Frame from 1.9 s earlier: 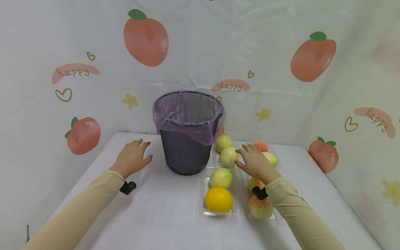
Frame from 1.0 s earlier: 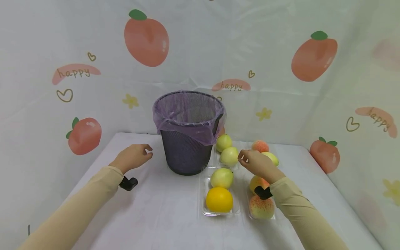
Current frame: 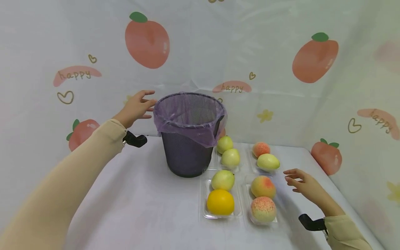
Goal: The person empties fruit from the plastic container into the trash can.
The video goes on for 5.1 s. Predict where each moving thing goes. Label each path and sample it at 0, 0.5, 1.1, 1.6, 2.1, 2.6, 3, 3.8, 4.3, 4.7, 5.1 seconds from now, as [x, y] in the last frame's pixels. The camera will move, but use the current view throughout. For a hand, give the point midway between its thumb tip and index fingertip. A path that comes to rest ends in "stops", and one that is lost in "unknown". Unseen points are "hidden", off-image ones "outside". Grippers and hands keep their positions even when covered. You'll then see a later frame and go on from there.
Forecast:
clear plastic container: [263, 201] [263, 201] [263, 201] [263, 201] [263, 201] [262, 200] [264, 200] [268, 198] [270, 191] [270, 175] [265, 155]
speckled pink peach: [263, 209] [263, 209] [263, 209] [263, 209] [263, 209] [262, 209] [261, 209] [264, 207] [267, 199] [266, 184] [262, 162]
yellow peach with red blush: [263, 187] [263, 187] [263, 187] [263, 187] [263, 187] [261, 185] [260, 186] [262, 184] [260, 175] [260, 160] [257, 140]
left hand: [153, 95] [159, 99] [160, 104] stops
right hand: [283, 178] [283, 193] [278, 199] [277, 201] [275, 202] [277, 197] [275, 193] [283, 193] [287, 186] [287, 171] [285, 148]

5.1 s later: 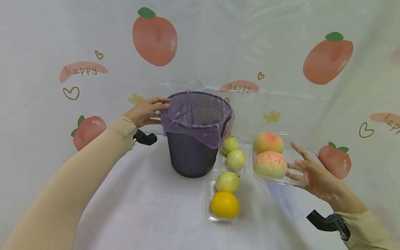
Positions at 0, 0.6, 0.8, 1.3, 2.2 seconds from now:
clear plastic container: [276, 159] [270, 122] [268, 111] [251, 96] [236, 87]
speckled pink peach: [270, 165] [265, 128] [261, 116] [246, 101] [232, 96]
yellow peach with red blush: [268, 144] [265, 107] [263, 96] [252, 82] [238, 75]
right hand: [294, 152] [290, 112] [288, 100] [272, 79] [248, 67]

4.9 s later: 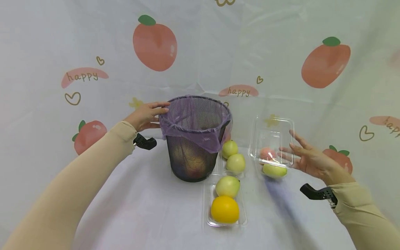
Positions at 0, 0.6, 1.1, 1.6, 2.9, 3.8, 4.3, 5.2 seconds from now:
clear plastic container: [273, 142] [281, 199] [282, 208] [278, 209] [275, 209] stops
right hand: [291, 138] [296, 191] [297, 200] [296, 203] [303, 195] [270, 181] [249, 190] [238, 199]

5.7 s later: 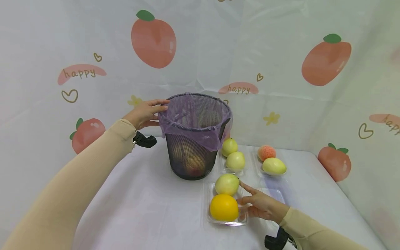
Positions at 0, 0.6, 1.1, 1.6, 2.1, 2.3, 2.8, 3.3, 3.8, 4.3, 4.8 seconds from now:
clear plastic container: [226, 201] [227, 203] [227, 203] [226, 203] [230, 202] [233, 197] [244, 178] [259, 153] [262, 122] [257, 99] [246, 90]
orange-yellow lemon: [224, 208] [224, 209] [223, 209] [223, 209] [227, 209] [229, 204] [240, 185] [254, 158] [255, 127] [251, 104] [241, 99]
pale green pear: [227, 185] [228, 185] [229, 186] [225, 185] [229, 184] [231, 180] [241, 161] [256, 135] [261, 106] [260, 82] [249, 76]
right hand: [239, 194] [241, 195] [241, 194] [242, 194] [247, 193] [250, 188] [264, 169] [279, 144] [283, 114] [278, 86] [265, 75]

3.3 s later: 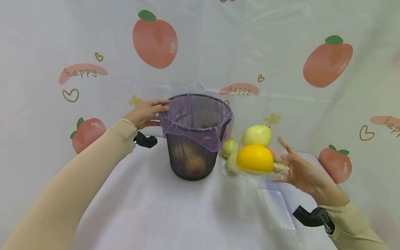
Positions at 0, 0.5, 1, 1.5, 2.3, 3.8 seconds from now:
clear plastic container: [260, 154] [263, 123] [258, 100] [247, 91] [240, 87] [247, 81]
orange-yellow lemon: [255, 159] [256, 128] [252, 104] [242, 99] [233, 98] hidden
pale green pear: [257, 136] [262, 107] [262, 83] [251, 77] [240, 72] hidden
right hand: [280, 146] [284, 115] [280, 87] [266, 76] [249, 69] [255, 62]

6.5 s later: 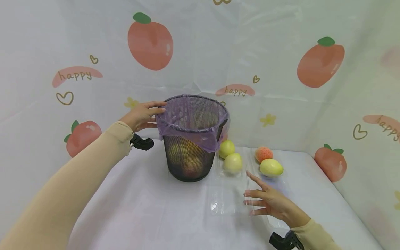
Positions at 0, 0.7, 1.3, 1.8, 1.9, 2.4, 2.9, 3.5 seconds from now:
clear plastic container: [231, 193] [223, 202] stops
right hand: [247, 183] [238, 189] [239, 195] [237, 197] [236, 197] [237, 198] [240, 198] [249, 189]

